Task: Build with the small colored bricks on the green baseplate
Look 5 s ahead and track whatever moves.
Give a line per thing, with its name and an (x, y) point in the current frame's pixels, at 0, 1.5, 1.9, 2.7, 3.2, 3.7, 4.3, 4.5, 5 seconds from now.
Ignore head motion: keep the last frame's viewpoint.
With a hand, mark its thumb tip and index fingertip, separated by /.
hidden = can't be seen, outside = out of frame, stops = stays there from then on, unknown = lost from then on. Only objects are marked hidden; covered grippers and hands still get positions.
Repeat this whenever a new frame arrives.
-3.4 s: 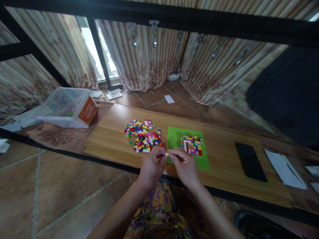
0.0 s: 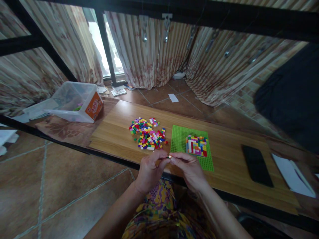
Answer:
small yellow brick: hidden (164, 147) (171, 152) (173, 156) (166, 159) (163, 157) (159, 154) stops
small pink brick: hidden (175, 150) (175, 152) (176, 155) (168, 158) (164, 155) (160, 152) (160, 152) hidden
small red brick: hidden hidden (167, 144) (167, 144) (167, 144) (166, 144) (167, 154) (170, 161) (181, 165)
left hand: (169, 160)/(168, 158) (164, 148)/(169, 148) (168, 154)/(172, 151) (169, 157)/(172, 144) (163, 160)/(168, 152) (159, 156)/(161, 155) (162, 161)/(165, 157) (163, 163)/(165, 160) (163, 143)/(166, 145)
right hand: (170, 159)/(171, 155) (174, 151)/(173, 152) (174, 154)/(172, 151) (176, 156)/(175, 154) (169, 158)/(166, 158) (167, 144)/(164, 143) (167, 157)/(164, 157) (171, 162)/(167, 159) (180, 165)/(177, 163)

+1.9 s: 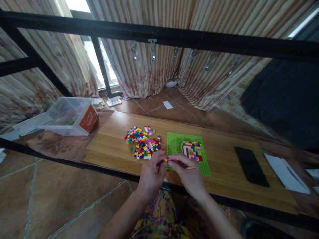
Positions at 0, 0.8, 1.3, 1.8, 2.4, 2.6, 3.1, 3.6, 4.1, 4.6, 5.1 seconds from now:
small yellow brick: (166, 160) (168, 164) (163, 168) (159, 166) (155, 163) stops
small pink brick: (170, 160) (171, 163) (164, 166) (160, 164) (157, 161) (157, 161) hidden hidden hidden hidden hidden
small red brick: (163, 151) (163, 151) (163, 151) (162, 151) (163, 163) (167, 169) (177, 173) (188, 164) (191, 165) (191, 170) (188, 170)
small orange brick: hidden hidden hidden hidden hidden hidden hidden (173, 155) (186, 164) (187, 170) (185, 169)
left hand: (164, 162)/(168, 159) (165, 165)/(167, 151) (160, 169)/(164, 160) (155, 165)/(158, 163) (159, 170)/(162, 166) (159, 172)/(162, 168) (159, 151)/(162, 153) (174, 156)/(174, 156) (188, 167)/(189, 166) (183, 170)/(190, 172) (181, 171)/(187, 163)
right hand: (169, 162)/(168, 159) (171, 164)/(170, 162) (165, 167)/(163, 166) (163, 152)/(160, 151) (164, 166)/(161, 165) (168, 170)/(163, 167) (177, 173)/(174, 171) (188, 164)/(185, 160) (192, 167)/(187, 162) (192, 171)/(190, 168) (191, 170)/(188, 172)

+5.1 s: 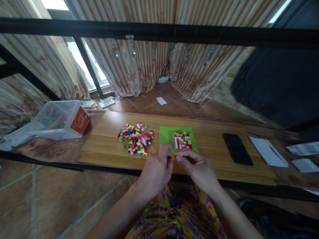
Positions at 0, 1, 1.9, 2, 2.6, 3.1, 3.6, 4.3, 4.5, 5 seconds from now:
small red brick: (173, 157) (154, 153) stops
small orange brick: (172, 157) hidden (153, 150) stops
small purple brick: hidden hidden (139, 150) (140, 150) (152, 153) (156, 156) (157, 158) (161, 159) (164, 162) (195, 142)
left hand: (170, 159)/(174, 151) (138, 155)/(138, 153) (139, 151)/(140, 150) (142, 151)/(142, 149) (155, 156)/(152, 149) (156, 159)/(152, 148) (155, 161)/(156, 150) (161, 162)/(160, 153) (165, 164)/(163, 155) (168, 182)/(170, 181)
right hand: (177, 157)/(175, 159) (154, 153)/(152, 156) (153, 143)/(151, 146) (154, 143)/(152, 145) (153, 150)/(151, 148) (156, 154)/(154, 153) (158, 157)/(155, 156) (163, 159)/(160, 159) (166, 164)/(163, 162) (195, 142)/(194, 141)

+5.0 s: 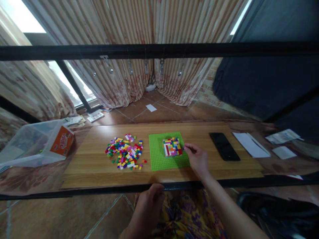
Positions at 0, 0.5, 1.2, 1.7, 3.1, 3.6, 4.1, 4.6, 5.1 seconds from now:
small red brick: (146, 161) (146, 161) (146, 161) (146, 161) (147, 162) (184, 150) (182, 141) (179, 142) (178, 143)
small orange brick: (144, 162) (144, 162) (144, 162) (144, 162) (146, 163) (183, 150) (182, 141) (179, 142) (178, 143)
small purple brick: (184, 147) (178, 143) (182, 142) (178, 141) hidden hidden hidden hidden hidden
left hand: (162, 195)/(164, 193) (164, 217)/(168, 220) (164, 216)/(168, 221) (165, 216)/(170, 217) (158, 208)/(163, 209) (112, 162)/(109, 156) (112, 161)/(113, 154) stops
right hand: (184, 147)/(183, 146) (180, 144)/(176, 144) (182, 141)/(182, 142) (178, 140)/(178, 140) (147, 161)/(145, 164) (186, 151)/(183, 149) (182, 141)/(181, 142) (179, 142)/(179, 143) (177, 143)/(179, 143)

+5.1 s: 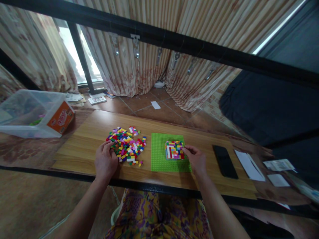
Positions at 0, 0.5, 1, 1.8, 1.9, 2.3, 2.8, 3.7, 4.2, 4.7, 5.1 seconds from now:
small yellow brick: (140, 165) (140, 165) (140, 165) (140, 165) (140, 165) (145, 166) (187, 153) (182, 149) (182, 149) hidden hidden
small pink brick: (142, 162) (142, 162) (142, 162) (142, 164) (141, 163) (162, 158) (187, 152) (182, 149) (182, 149) hidden hidden
right hand: (182, 147)/(183, 148) (185, 146)/(183, 149) (183, 146)/(182, 149) (138, 169)/(138, 165) (139, 167)/(139, 165) (145, 166)/(143, 169) (188, 151)/(186, 153) (182, 148)/(183, 149) (181, 148)/(182, 149) (168, 159)/(166, 158) (137, 164)/(133, 165)

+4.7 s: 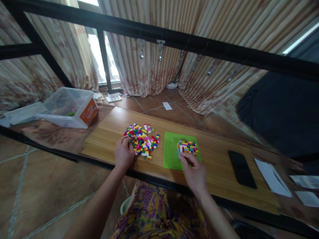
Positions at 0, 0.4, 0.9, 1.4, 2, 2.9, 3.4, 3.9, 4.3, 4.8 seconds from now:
small white brick: hidden (149, 158) (163, 157) (194, 149) (194, 150) (195, 151) (194, 149) stops
right hand: (181, 157)/(179, 156) (151, 159)/(146, 159) (165, 158)/(159, 156) (196, 150)/(193, 149) (194, 150)/(197, 147) (196, 150)/(193, 149) (194, 148)/(193, 151) stops

